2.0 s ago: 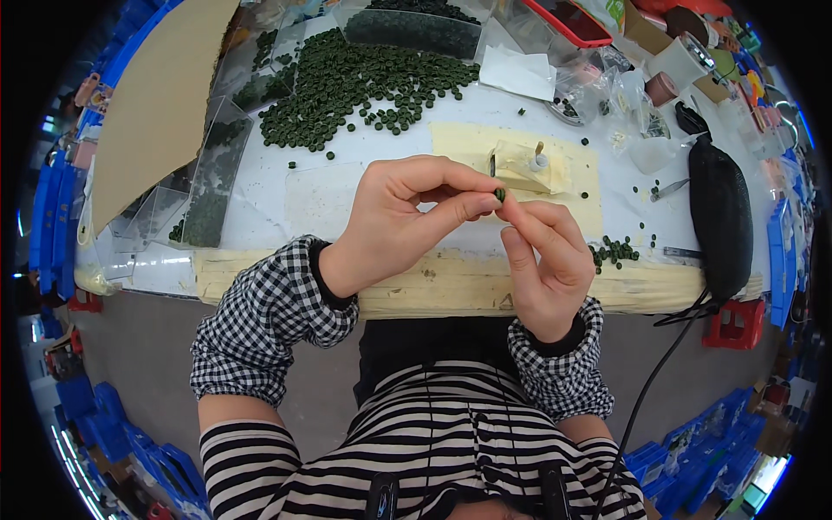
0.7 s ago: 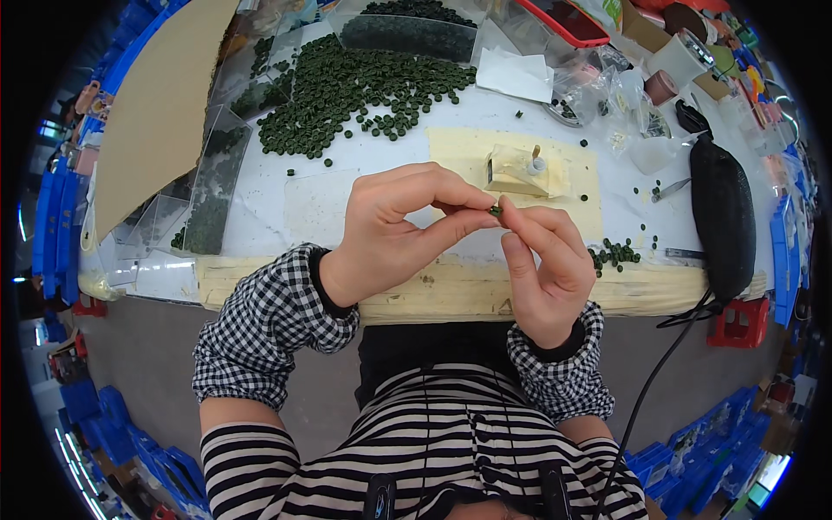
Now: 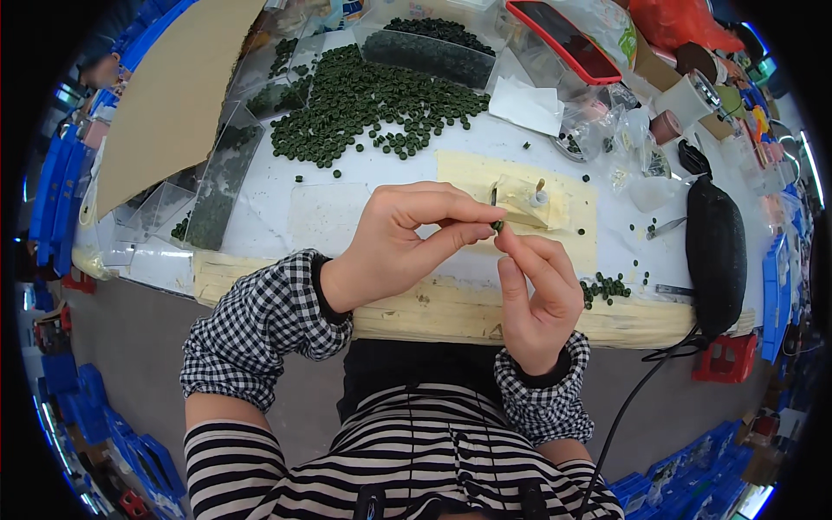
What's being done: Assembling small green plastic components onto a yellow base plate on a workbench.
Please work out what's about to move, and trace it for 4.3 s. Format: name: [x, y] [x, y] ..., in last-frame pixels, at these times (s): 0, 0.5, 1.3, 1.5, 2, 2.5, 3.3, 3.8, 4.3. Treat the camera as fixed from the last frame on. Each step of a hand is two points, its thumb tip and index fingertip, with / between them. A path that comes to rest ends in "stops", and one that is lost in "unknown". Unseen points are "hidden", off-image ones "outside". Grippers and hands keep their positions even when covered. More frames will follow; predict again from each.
green plastic disc assembly: [497, 225] [496, 228] [497, 229] [496, 229] [494, 231] [475, 201] hidden hidden [420, 185]
left hand: [475, 233]/[499, 214] [475, 238]/[490, 216] [478, 243]/[492, 220] [478, 241]/[492, 220] [474, 240]/[490, 225] [461, 207]/[468, 194] [430, 185]/[431, 174] [436, 225]/[434, 210] [419, 266]/[417, 252]

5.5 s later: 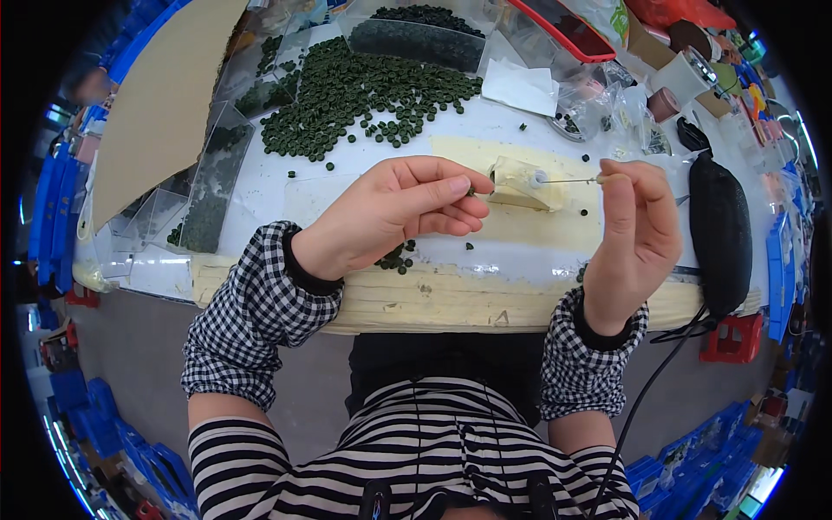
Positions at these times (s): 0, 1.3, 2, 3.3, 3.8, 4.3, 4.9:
green plastic disc: [471, 190] [484, 212] [477, 199] [480, 217] [483, 222] [482, 216] [479, 213]
small green plastic cap: hidden hidden hidden [583, 241] [489, 219] [488, 214] [481, 212]
glue applicator needle: [588, 179] [521, 203] [541, 164] stops
left hand: [463, 181]/[485, 188] [470, 209]/[491, 201] [464, 199]/[482, 192] [468, 220]/[484, 208] [471, 225]/[481, 210] [466, 222]/[475, 208] [458, 221]/[476, 202]
right hand: [603, 177]/[608, 168] [543, 186]/[540, 182] [596, 193]/[609, 180] [587, 250]/[592, 248] [495, 225]/[500, 222] [493, 231]/[495, 215] [481, 244]/[484, 215]

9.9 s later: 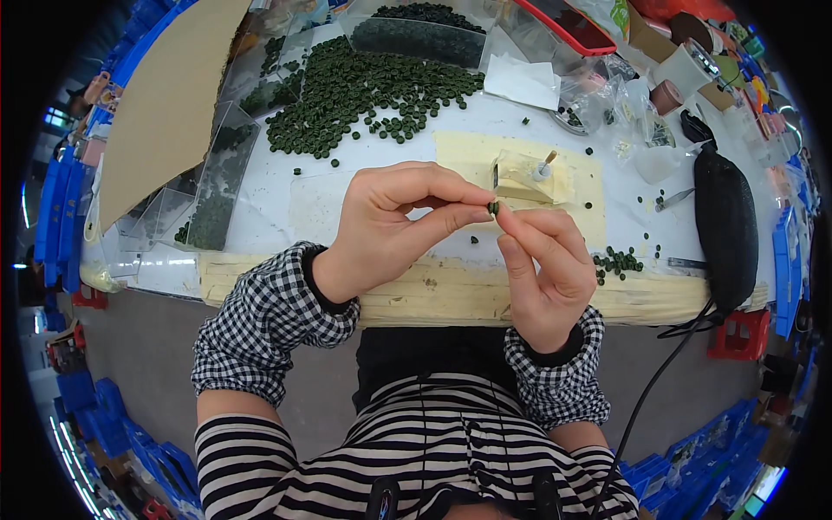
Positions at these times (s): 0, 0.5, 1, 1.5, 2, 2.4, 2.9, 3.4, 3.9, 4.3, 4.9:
green plastic disc: [493, 208] [493, 208] [493, 208] [486, 205] [489, 208] [456, 175] [420, 142] stops
small green plastic cap: [495, 208] [495, 208] [495, 208] [489, 204] [491, 206] [457, 173] [420, 140] stops
green plastic disc: [473, 239] [473, 239] [473, 239] [473, 239] [473, 239] [473, 239] [477, 225] [481, 210] [485, 194] stops
glue applicator needle: [550, 157] [550, 157] [550, 157] [550, 157] [550, 157] [550, 157] [550, 157] [542, 172] [534, 187] [526, 188] [539, 177]
left hand: [467, 216]/[484, 197] [466, 217]/[487, 196] [469, 218]/[489, 195] [471, 221]/[486, 195] [473, 220]/[484, 195] [412, 139]/[412, 123] [467, 251]/[477, 237] [477, 198]/[493, 199] [471, 187]/[494, 186] [474, 199]/[494, 185] [472, 196]/[492, 185]

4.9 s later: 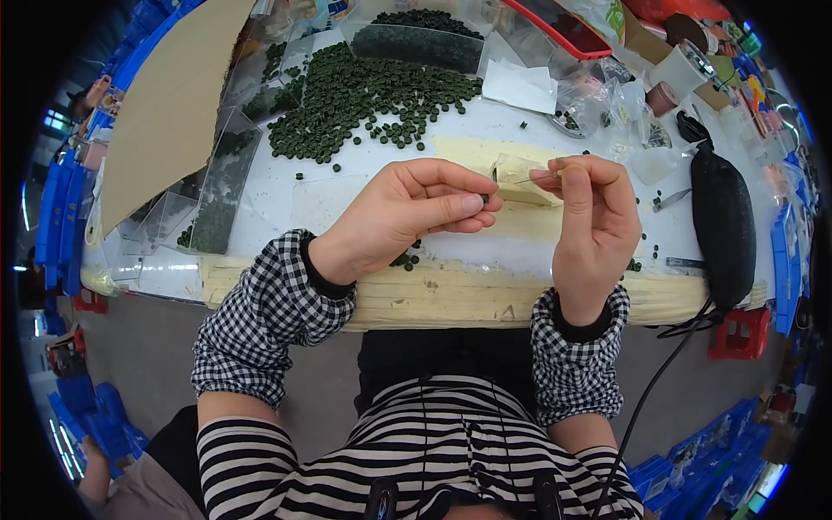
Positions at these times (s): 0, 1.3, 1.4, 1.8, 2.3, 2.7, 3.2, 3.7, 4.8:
green plastic disc: [484, 199] [480, 190] [481, 192] [491, 207] [496, 214] [494, 209] [490, 207] [485, 207] [481, 199]
small green plastic cap: hidden [604, 248] [606, 247] [546, 228] [503, 209] [500, 207] [493, 206] [488, 206] [478, 198]
glue applicator needle: [536, 178] [553, 174] stops
left hand: [470, 199]/[490, 188] [466, 191]/[482, 180] [467, 193]/[483, 181] [476, 212]/[488, 197] [478, 218]/[490, 201] [476, 216]/[487, 199] [473, 213]/[486, 198] [469, 217]/[484, 198] [461, 204]/[469, 184]
right hand: [563, 170]/[559, 169] [614, 255]/[621, 253] [616, 255]/[623, 254] [547, 235]/[556, 230] [509, 220]/[509, 209] [502, 219]/[510, 210] [501, 226]/[505, 209] [490, 234]/[491, 204] [501, 267]/[508, 243]

